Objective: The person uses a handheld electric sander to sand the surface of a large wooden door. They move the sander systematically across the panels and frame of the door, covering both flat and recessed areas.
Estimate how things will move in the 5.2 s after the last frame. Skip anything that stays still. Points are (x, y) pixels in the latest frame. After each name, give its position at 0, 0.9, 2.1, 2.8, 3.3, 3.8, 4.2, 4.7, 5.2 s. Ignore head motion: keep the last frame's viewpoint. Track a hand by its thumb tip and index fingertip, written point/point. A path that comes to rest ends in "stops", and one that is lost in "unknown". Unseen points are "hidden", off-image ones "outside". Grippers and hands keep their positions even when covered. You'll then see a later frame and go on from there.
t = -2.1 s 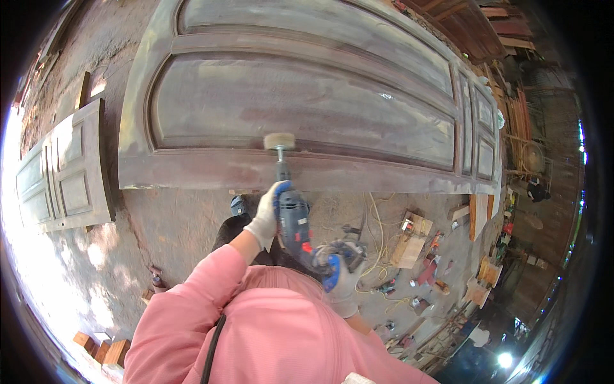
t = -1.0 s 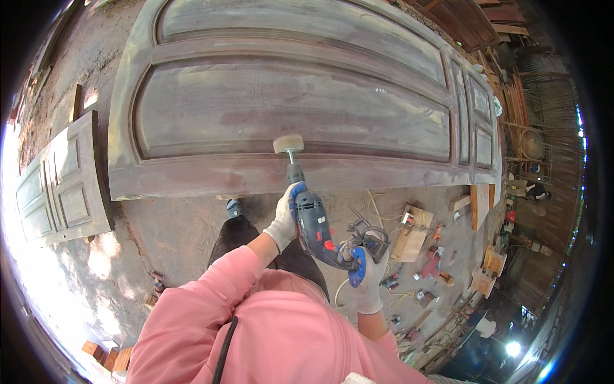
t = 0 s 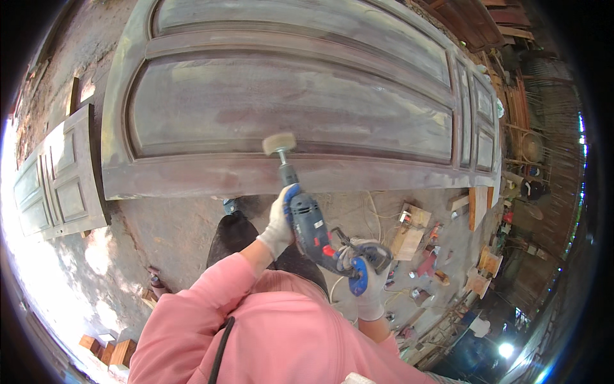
dark blue electric drill with sanding wheel: (308, 223) (308, 215) (324, 218) (223, 224) (186, 228) (173, 236) (159, 237) (163, 242) (168, 229)
left hand: (293, 185)/(303, 193) (282, 192)/(298, 194) (310, 184)/(326, 191) (215, 187)/(233, 191) (182, 187)/(198, 193) (153, 202)/(164, 205) (143, 215)/(157, 218) (145, 218)/(160, 219) (150, 197)/(163, 198)
right hand: (352, 258)/(357, 245) (368, 248)/(362, 238) (352, 259)/(351, 242) (242, 280)/(233, 268) (204, 267)/(200, 254) (157, 334)/(146, 285) unknown

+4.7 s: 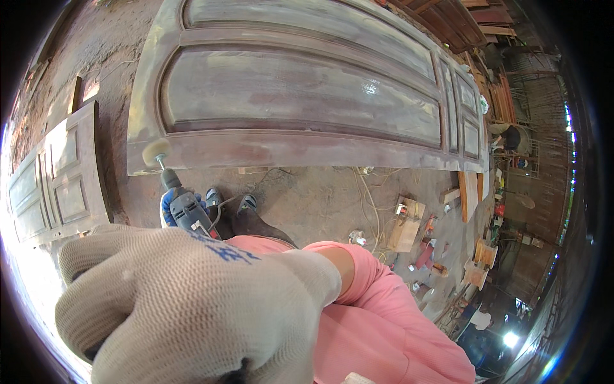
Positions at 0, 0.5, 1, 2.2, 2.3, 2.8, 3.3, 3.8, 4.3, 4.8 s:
dark blue electric drill with sanding wheel: (190, 215) (197, 199) (308, 111) (367, 85) (358, 84) (353, 84) (287, 67) (293, 67) (224, 63) (209, 58)
left hand: (172, 191)/(188, 191) (181, 167)/(195, 169) (280, 87)/(292, 96) (356, 65)/(358, 72) (345, 64)/(348, 71) (344, 64)/(347, 71) (277, 48)/(285, 55) (284, 49)/(290, 56) (214, 45)/(223, 52) (202, 44)/(209, 49)
right hand: outside/(152, 365) (239, 197)/(219, 176) (380, 138)/(356, 106) (404, 105)/(404, 99) (397, 103)/(397, 96) (392, 102)/(392, 95) (330, 82)/(330, 74) (335, 74)/(333, 67) (263, 59)/(260, 50) (246, 55)/(245, 44)

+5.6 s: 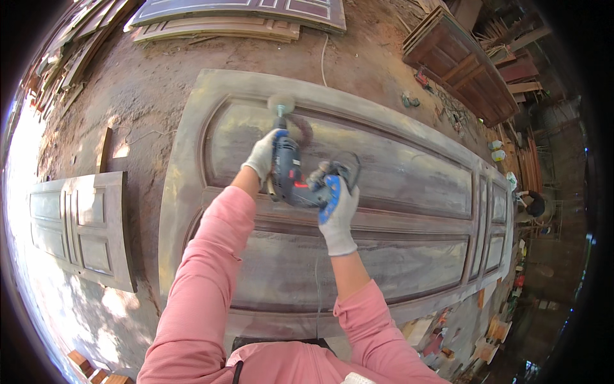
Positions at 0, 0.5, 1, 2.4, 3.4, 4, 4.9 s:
dark blue electric drill with sanding wheel: (287, 166) (261, 154) (341, 175) (252, 158) (266, 172) (268, 164) (271, 195)
left hand: (282, 131)/(288, 141) (255, 121)/(262, 128) (335, 139)/(339, 150) (240, 125)/(248, 132) (235, 149)/(248, 147) (239, 141)/(249, 139) (246, 171)/(258, 169)
right hand: (329, 178)/(326, 167) (305, 156)/(298, 148) (385, 188)/(381, 178) (292, 158)/(287, 148) (301, 142)/(290, 141) (296, 137)/(287, 138) (304, 172)/(292, 165)

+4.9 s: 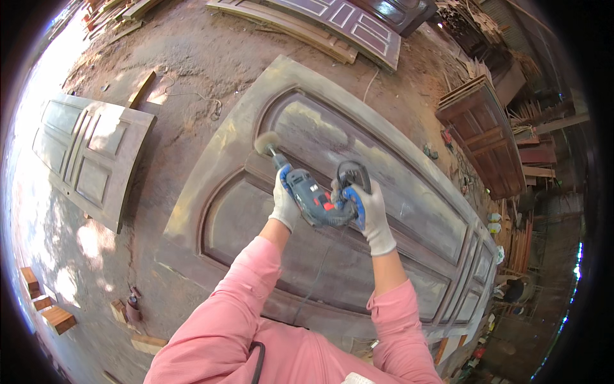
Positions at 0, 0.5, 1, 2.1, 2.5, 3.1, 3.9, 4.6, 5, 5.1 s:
dark blue electric drill with sanding wheel: (309, 195) (281, 233) (253, 269) (188, 315) (162, 301) (148, 281) (147, 240) (161, 303) (180, 320) (186, 321)
left hand: (288, 167)/(298, 170) (276, 195)/(284, 205) (253, 229)/(259, 237) (207, 293)/(211, 294) (187, 283)/(189, 286) (176, 270)/(179, 273) (180, 249)/(177, 251) (191, 291)/(183, 302) (201, 292)/(200, 306) (207, 293)/(206, 308)
right hand: (348, 187)/(340, 179) (315, 255)/(315, 242) (281, 302)/(284, 290) (191, 355)/(197, 348) (154, 339)/(163, 336) (139, 318)/(148, 317) (115, 262)/(124, 265) (149, 340)/(161, 342) (183, 355)/(195, 351) (190, 356)/(203, 352)

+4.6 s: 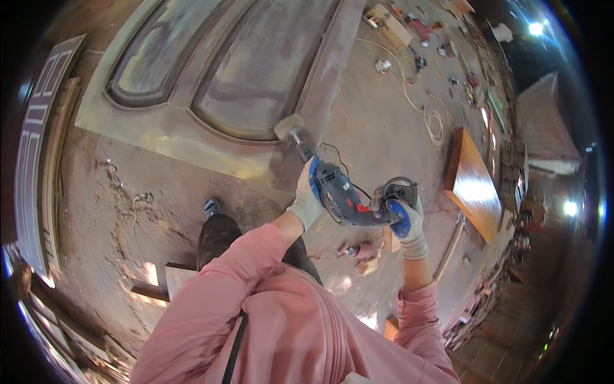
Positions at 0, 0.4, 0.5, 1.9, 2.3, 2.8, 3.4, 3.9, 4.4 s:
dark blue electric drill with sanding wheel: (338, 192) (354, 167) (355, 160) (352, 165) (346, 172) (344, 186) (315, 211) (256, 222) (242, 218)
left hand: (316, 157)/(332, 166) (314, 145)/(333, 146) (315, 139)/(334, 138) (310, 146)/(329, 142) (309, 151)/(326, 148) (305, 160)/(321, 163) (298, 175)/(307, 182) (253, 179)/(260, 185) (239, 176)/(246, 185)
right hand: (390, 205)/(388, 188) (398, 159)/(390, 145) (398, 151)/(389, 136) (398, 167)/(384, 157) (392, 181)/(378, 173) (391, 189)/(383, 175) (365, 238)/(367, 223) (302, 260)/(300, 245) (284, 259)/(291, 242)

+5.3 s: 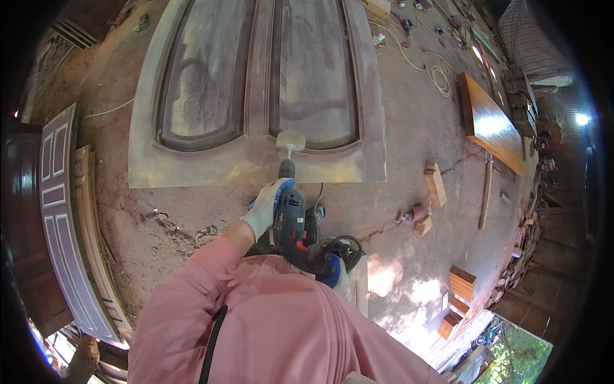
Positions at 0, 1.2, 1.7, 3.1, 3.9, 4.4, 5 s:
dark blue electric drill with sanding wheel: (290, 219) (265, 206) (263, 208) (256, 203) (322, 213) (362, 206) (370, 199)
left hand: (284, 178)/(290, 187) (262, 164)/(270, 173) (248, 170)/(259, 175) (234, 171)/(250, 176) (316, 177)/(321, 185) (352, 170)/(356, 179) (352, 166)/(362, 174)
right hand: (327, 256)/(334, 239) (312, 241)/(313, 224) (310, 225)/(307, 210) (300, 217)/(293, 200) (359, 245)/(363, 231) (399, 233)/(400, 220) (409, 217)/(406, 205)

